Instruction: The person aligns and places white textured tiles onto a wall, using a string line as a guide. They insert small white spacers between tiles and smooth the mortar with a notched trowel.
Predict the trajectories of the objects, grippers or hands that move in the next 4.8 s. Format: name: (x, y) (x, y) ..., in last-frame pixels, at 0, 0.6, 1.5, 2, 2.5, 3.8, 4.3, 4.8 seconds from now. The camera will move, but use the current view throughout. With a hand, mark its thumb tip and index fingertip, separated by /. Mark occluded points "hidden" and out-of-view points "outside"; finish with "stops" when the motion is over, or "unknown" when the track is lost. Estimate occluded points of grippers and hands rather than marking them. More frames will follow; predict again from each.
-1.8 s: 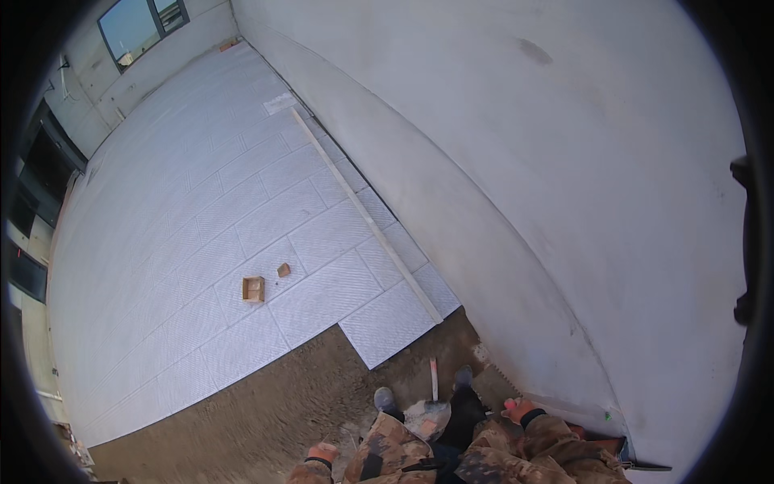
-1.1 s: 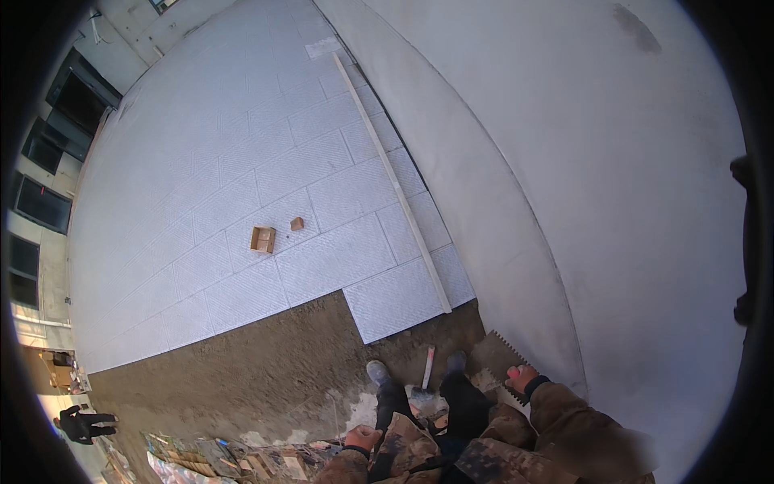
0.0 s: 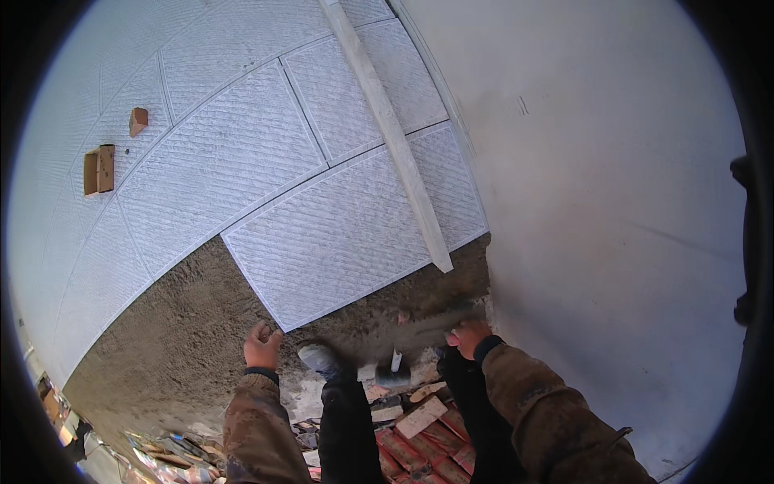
white textured tile: (357, 230) (358, 227) (340, 233) (341, 232) (355, 226) stops
left hand: (277, 334)/(261, 323) (258, 302)/(247, 295) (246, 275)/(248, 280) (245, 274)/(250, 278) (239, 277)/(245, 278) stops
right hand: (460, 342)/(458, 339) (474, 249)/(467, 251) (473, 239)/(473, 243) (472, 240)/(472, 245) (468, 241)/(469, 248) stops

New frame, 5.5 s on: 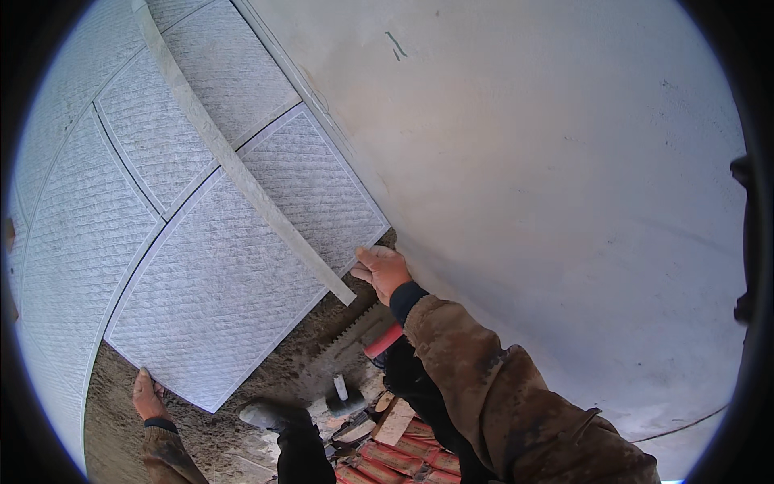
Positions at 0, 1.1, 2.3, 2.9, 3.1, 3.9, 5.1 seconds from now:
notched trowel with red handle: (360, 336) (359, 341) (347, 323) (364, 333) (343, 320) (338, 324) (343, 344)
white textured tile: (242, 264) (223, 294) (237, 272) stops
left hand: (141, 370)/(147, 366) (377, 451)/(377, 440) (252, 344)/(264, 333) stops
right hand: (360, 249)/(360, 256) (397, 335)/(388, 327) (370, 356)/(377, 343) (377, 363)/(388, 353) (359, 357)/(369, 349) (358, 359)/(368, 353) (352, 370)/(361, 361)

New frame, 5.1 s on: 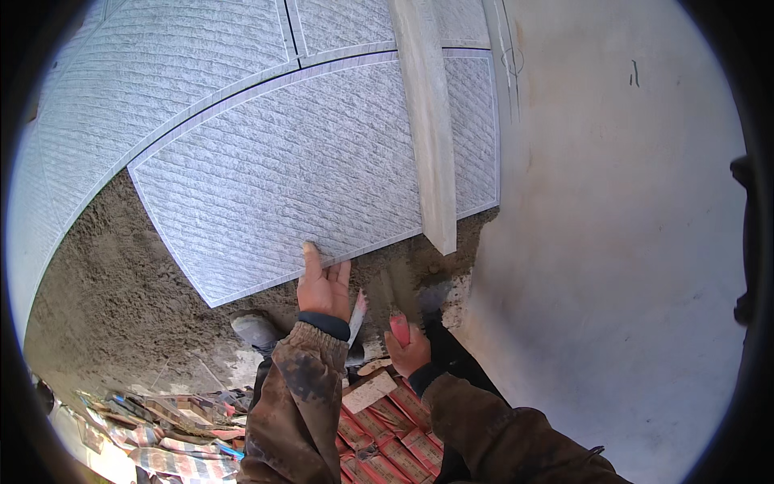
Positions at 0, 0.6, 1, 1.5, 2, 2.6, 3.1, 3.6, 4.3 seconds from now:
long pale straightedge: (431, 114) (431, 114) (431, 114) (438, 56) (409, 12) stops
left hand: (304, 246)/(320, 242) (323, 279)/(333, 275) (385, 440)/(395, 426) (381, 453)/(393, 441) (369, 441)/(381, 428) (375, 420)/(384, 407) (384, 416)/(396, 404) (368, 392)/(373, 383) outside/(300, 483)
right hand: (384, 324)/(394, 319) (385, 327)/(395, 319) (459, 241)/(479, 218) (443, 181)/(466, 176) (455, 190)/(474, 170) (481, 309)/(482, 312) (484, 434)/(487, 424) (475, 435)/(478, 426) (472, 429)/(473, 417)

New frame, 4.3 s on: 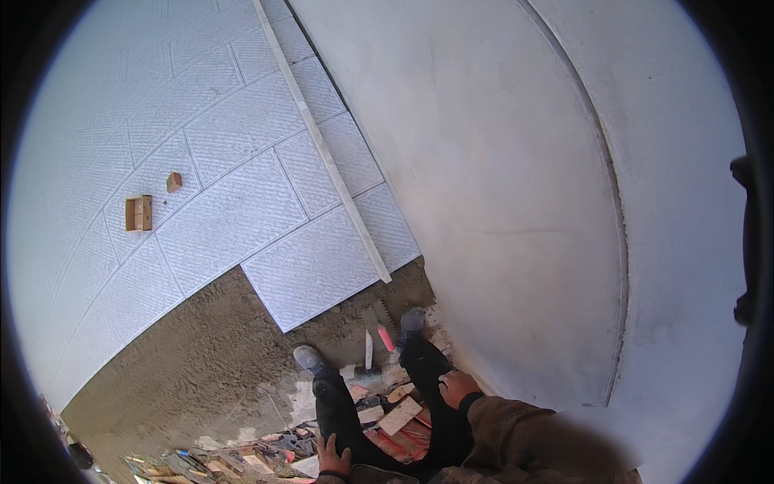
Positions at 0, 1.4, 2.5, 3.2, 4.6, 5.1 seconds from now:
left hand: (346, 448)/(332, 437) (295, 483)/(298, 483) outside outside (183, 468)/(181, 464) (170, 468)/(169, 466)
right hand: (440, 384)/(443, 380) (454, 379)/(459, 381) (344, 432)/(349, 425) (305, 416)/(311, 417) (137, 340)/(134, 325) (117, 309)/(114, 299)

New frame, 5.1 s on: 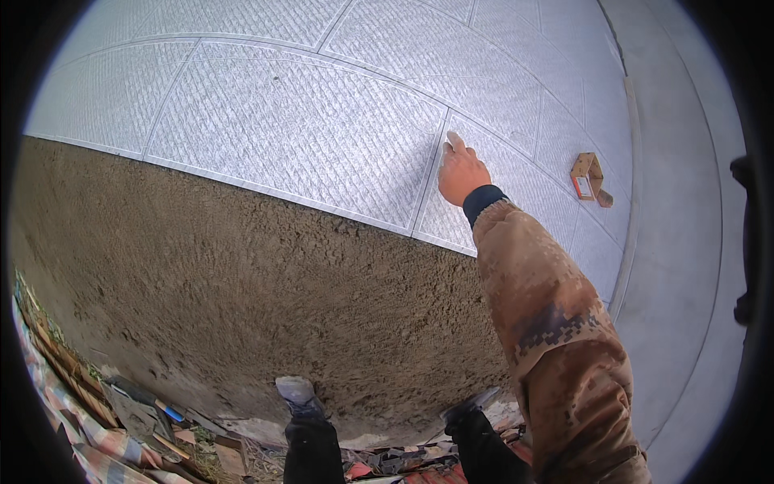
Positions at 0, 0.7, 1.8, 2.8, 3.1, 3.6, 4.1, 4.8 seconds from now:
white string line: hidden hidden outside hidden hidden (624, 481) outside (603, 468)
right hand: (448, 168)/(449, 150) (424, 236)/(427, 218) unknown

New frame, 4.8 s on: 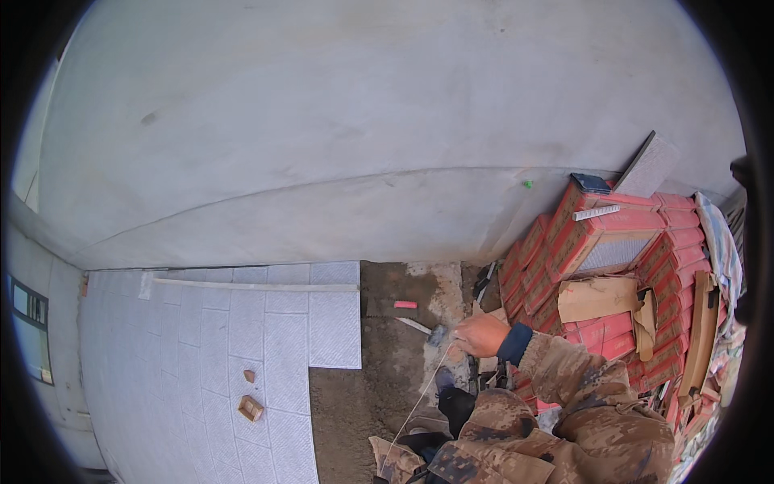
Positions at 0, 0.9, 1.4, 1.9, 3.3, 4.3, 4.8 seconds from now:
white string line: (415, 405) (373, 358) (373, 332) (397, 300) (380, 337) (383, 306) (376, 294)
left hand: (334, 472)/(333, 471) (363, 364)/(369, 366) (376, 333)/(382, 335) (399, 322)/(404, 322) (400, 333)/(404, 333) (385, 310)/(386, 309) (381, 298)/(381, 297)
right hand: (458, 345)/(462, 340) (384, 350)/(389, 346) (378, 323)/(381, 322) (397, 273)/(394, 267) (368, 271)/(370, 267) (382, 295)/(385, 304) (373, 286)/(376, 291)

